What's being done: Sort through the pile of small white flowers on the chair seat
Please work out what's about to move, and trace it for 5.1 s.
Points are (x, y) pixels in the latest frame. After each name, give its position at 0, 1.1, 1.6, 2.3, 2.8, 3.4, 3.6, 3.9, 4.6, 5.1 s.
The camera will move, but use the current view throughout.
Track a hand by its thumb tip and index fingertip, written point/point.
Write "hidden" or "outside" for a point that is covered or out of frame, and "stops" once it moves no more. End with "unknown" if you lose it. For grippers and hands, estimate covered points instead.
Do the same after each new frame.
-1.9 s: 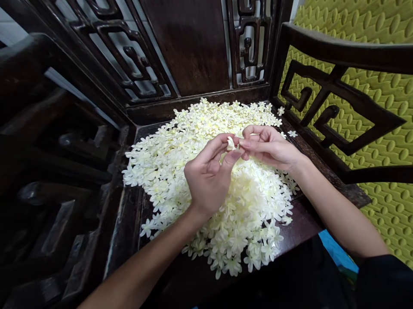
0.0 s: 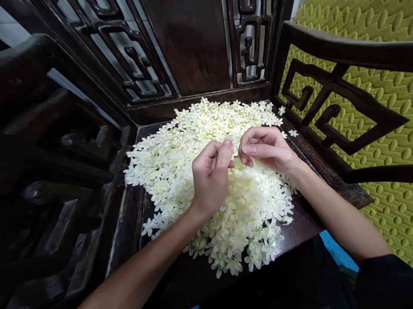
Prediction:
right hand: (246, 151)/(243, 152) (239, 157)/(237, 152) (238, 156)/(236, 152) (240, 159)/(236, 152) (238, 158)/(237, 152) stops

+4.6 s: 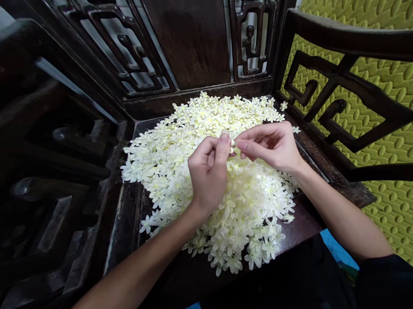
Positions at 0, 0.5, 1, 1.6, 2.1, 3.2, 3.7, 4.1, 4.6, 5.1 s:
small white flower: (232, 146) (233, 146) (235, 146) (230, 146) (233, 143) (221, 142) (230, 144) (228, 143) (232, 143) (232, 143)
left hand: (229, 136)/(230, 158) (230, 137)/(230, 158) (233, 138)/(234, 150) (225, 133)/(227, 155) (230, 136)/(232, 150) (221, 130)/(225, 150) (212, 128)/(217, 145) (216, 129)/(221, 151) (228, 134)/(227, 157) (228, 135)/(227, 157)
right hand: (237, 152)/(235, 147) (237, 153)/(234, 147) (239, 150)/(237, 147) (239, 148)/(237, 145) (235, 150)/(233, 145) (241, 172)/(238, 178) (239, 153)/(239, 149) (234, 155)/(237, 148) (237, 151)/(234, 146) (238, 150)/(234, 146)

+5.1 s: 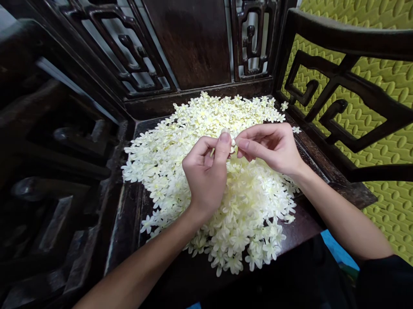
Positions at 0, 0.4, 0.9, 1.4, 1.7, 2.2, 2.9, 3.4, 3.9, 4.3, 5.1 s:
small white flower: (233, 143) (233, 144) (233, 143) (232, 143) (233, 144) (231, 145) (225, 139) (235, 139) (231, 135) (227, 132) (226, 141)
left hand: (229, 135)/(228, 158) (229, 135)/(228, 157) (229, 134)/(228, 157) (228, 134)/(227, 158) (228, 134)/(227, 159) (226, 131)/(230, 155) (221, 133)/(213, 131) (235, 139)/(236, 144) unknown
right hand: (239, 151)/(235, 146) (240, 147)/(235, 146) (239, 147)/(235, 146) (237, 148)/(232, 146) (235, 152)/(235, 149) (236, 156)/(236, 153) (245, 129)/(249, 133) (237, 143)/(239, 140) (249, 116)/(251, 131) (236, 140)/(234, 135) (231, 148)/(228, 143)

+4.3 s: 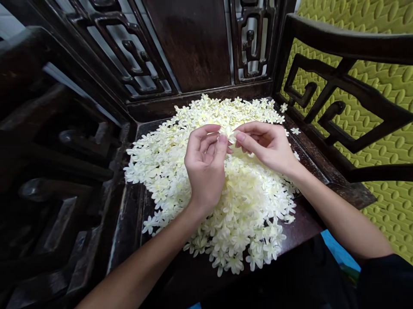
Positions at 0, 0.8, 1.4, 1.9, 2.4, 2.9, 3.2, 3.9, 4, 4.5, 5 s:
small white flower: (228, 134) (226, 142) (230, 142) (230, 143) (231, 143) (231, 147) (225, 146) (234, 146) (234, 146) (227, 146) (234, 145)
left hand: (228, 137)/(221, 128) (219, 133)/(224, 148) (226, 137)/(228, 144) (226, 138)/(229, 146) (227, 137)/(230, 147) (227, 138)/(229, 144) (217, 133)/(221, 146) (230, 141)/(232, 146) (231, 141)/(232, 146) (221, 134)/(224, 143) (231, 141)/(232, 146)
right hand: (236, 141)/(234, 136) (232, 149)/(229, 144) (235, 148)/(231, 145) (237, 148)/(230, 145) (235, 147)/(233, 145) (237, 159)/(235, 158) (236, 166)/(235, 169) (235, 151)/(235, 147) (235, 151)/(236, 148) (239, 157)/(238, 157) (235, 152)/(235, 147)

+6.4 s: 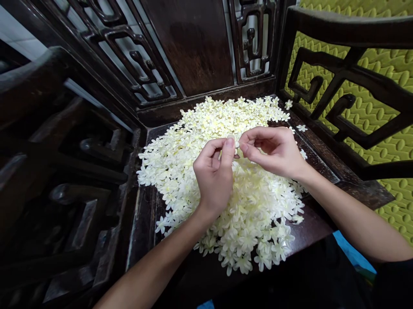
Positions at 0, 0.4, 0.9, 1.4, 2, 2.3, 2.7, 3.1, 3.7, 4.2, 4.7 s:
right hand: (239, 156)/(239, 149) (238, 156)/(239, 149) (245, 156)/(243, 155) (243, 162)/(244, 162) (239, 158)/(241, 151) stops

